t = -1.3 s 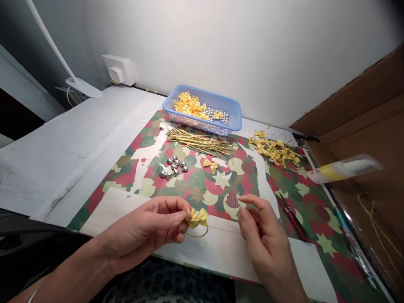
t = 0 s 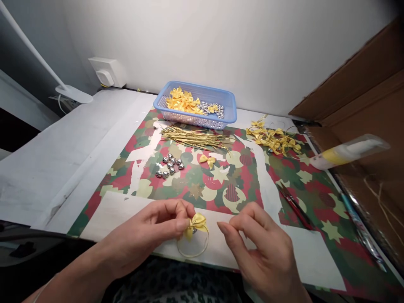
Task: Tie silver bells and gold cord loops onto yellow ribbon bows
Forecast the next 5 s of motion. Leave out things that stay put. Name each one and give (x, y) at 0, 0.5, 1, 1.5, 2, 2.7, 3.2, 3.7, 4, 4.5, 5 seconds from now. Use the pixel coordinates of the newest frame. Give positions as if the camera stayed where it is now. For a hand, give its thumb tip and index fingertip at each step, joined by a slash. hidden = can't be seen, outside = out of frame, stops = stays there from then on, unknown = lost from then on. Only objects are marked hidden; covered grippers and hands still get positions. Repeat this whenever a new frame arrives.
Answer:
yellow bow with silver bell and gold loop: (194, 226) (195, 230) (194, 228) (204, 238) (208, 217) (205, 208) (204, 207) (206, 211) (205, 209) (213, 213) (208, 215)
red-handled thread snips: (295, 207) (295, 207) (295, 207) (295, 207) (295, 200) (226, 229) (215, 223) (215, 221) (237, 213) (282, 201) (282, 201)
needle with yellow thread: (220, 223) (232, 223) (272, 229) (263, 234) (240, 219) (231, 213) (232, 213) (233, 213) (225, 212) (225, 212) hidden
left hand: (193, 218)/(178, 231) (195, 222)/(178, 222) (197, 219)/(181, 219) (201, 235)/(202, 231) (201, 218)/(212, 221) (194, 210)/(206, 210) (192, 211)/(205, 210) (196, 214)/(207, 213) (196, 208)/(202, 206) (197, 209)/(208, 194) (209, 211)/(211, 218)
right hand: (228, 219)/(234, 241) (231, 232)/(239, 261) (263, 246)/(276, 276) (274, 238)/(279, 255) (294, 199)/(293, 194) (227, 235)/(212, 227) (221, 231)/(204, 220) (222, 224)/(208, 239) (244, 217)/(225, 204) (252, 208)/(246, 193) (218, 214)/(212, 221)

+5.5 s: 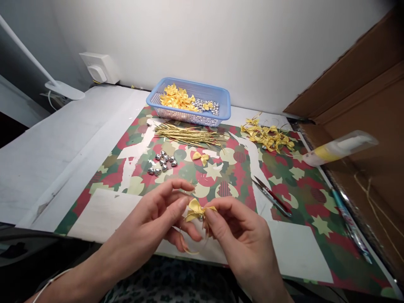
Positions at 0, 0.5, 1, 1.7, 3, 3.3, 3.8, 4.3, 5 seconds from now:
yellow bow with silver bell and gold loop: (198, 212) (198, 209) (194, 212) (190, 233) (192, 220) (193, 212) (196, 224) (193, 217) (196, 210)
left hand: (193, 194)/(197, 195) (183, 206)/(191, 208) (195, 203)/(201, 219) (196, 211)/(191, 234) (193, 207)/(183, 212) (194, 204)/(186, 207) (199, 205)/(190, 180) (192, 188)/(193, 182) (191, 192)/(183, 174)
right hand: (205, 208)/(201, 219) (211, 219)/(199, 217) (209, 227)/(188, 230) (203, 208)/(197, 210) (210, 192)/(206, 192) (212, 214)/(212, 212) (207, 219)/(196, 227) (207, 217)/(202, 215) (201, 202)/(198, 212)

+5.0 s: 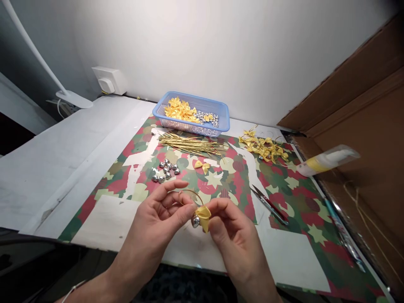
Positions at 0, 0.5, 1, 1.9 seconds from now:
yellow bow with silver bell and gold loop: (201, 216) (203, 216) (203, 214) (184, 240)
left hand: (197, 199)/(188, 182) (201, 205)/(199, 194) (201, 203)/(201, 207) (192, 192)/(192, 181)
right hand: (206, 208)/(202, 218) (207, 210)/(205, 224) (202, 211)/(204, 209) (206, 205)/(202, 208)

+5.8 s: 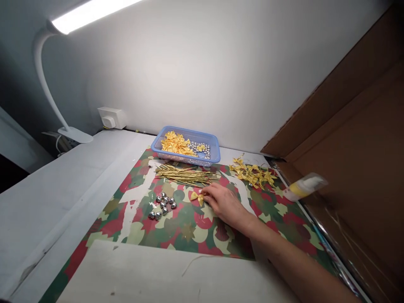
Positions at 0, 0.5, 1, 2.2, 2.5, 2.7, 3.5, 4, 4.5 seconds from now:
yellow ribbon bow: (198, 198) (200, 238) (204, 272) (182, 244) stops
needle with yellow thread: (202, 258) (202, 258) hidden (218, 257) (227, 259) (231, 242) (221, 247) (235, 286) (219, 276)
right hand: (200, 196)/(201, 193) (208, 233)/(208, 239) (212, 256)/(203, 245) (261, 258)/(259, 260) (260, 253)/(258, 264) (254, 240)/(254, 253) (235, 248)/(231, 256) (297, 291)/outside outside

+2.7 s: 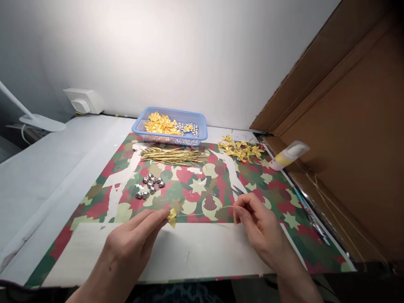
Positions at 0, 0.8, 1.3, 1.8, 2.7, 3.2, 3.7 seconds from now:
needle with yellow thread: (218, 210) (207, 214) (216, 242) (198, 235) (196, 214) (192, 216) (189, 218)
left hand: (162, 220)/(169, 212) (134, 197)/(139, 213) (167, 245)/(180, 263) (173, 215)/(173, 227) (172, 217)/(180, 227) (168, 215)/(156, 224) (163, 218)/(144, 219)
right hand: (238, 204)/(239, 215) (219, 213)/(216, 220) (267, 234)/(256, 251) (253, 245)/(246, 262) (242, 181)/(235, 201) (238, 185)/(230, 206) (228, 192)/(223, 209)

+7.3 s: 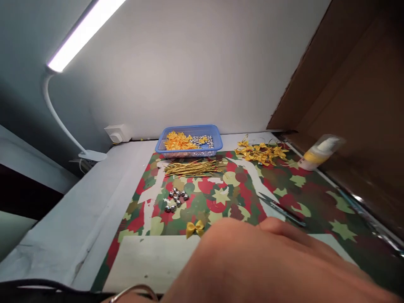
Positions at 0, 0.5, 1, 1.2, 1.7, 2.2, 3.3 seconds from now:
yellow ribbon bow: (195, 229) (195, 229) (195, 229) (195, 229) (213, 232) (216, 221) (214, 214)
needle with yellow thread: hidden hidden (227, 218) (221, 231) (219, 223) (229, 221) (223, 220)

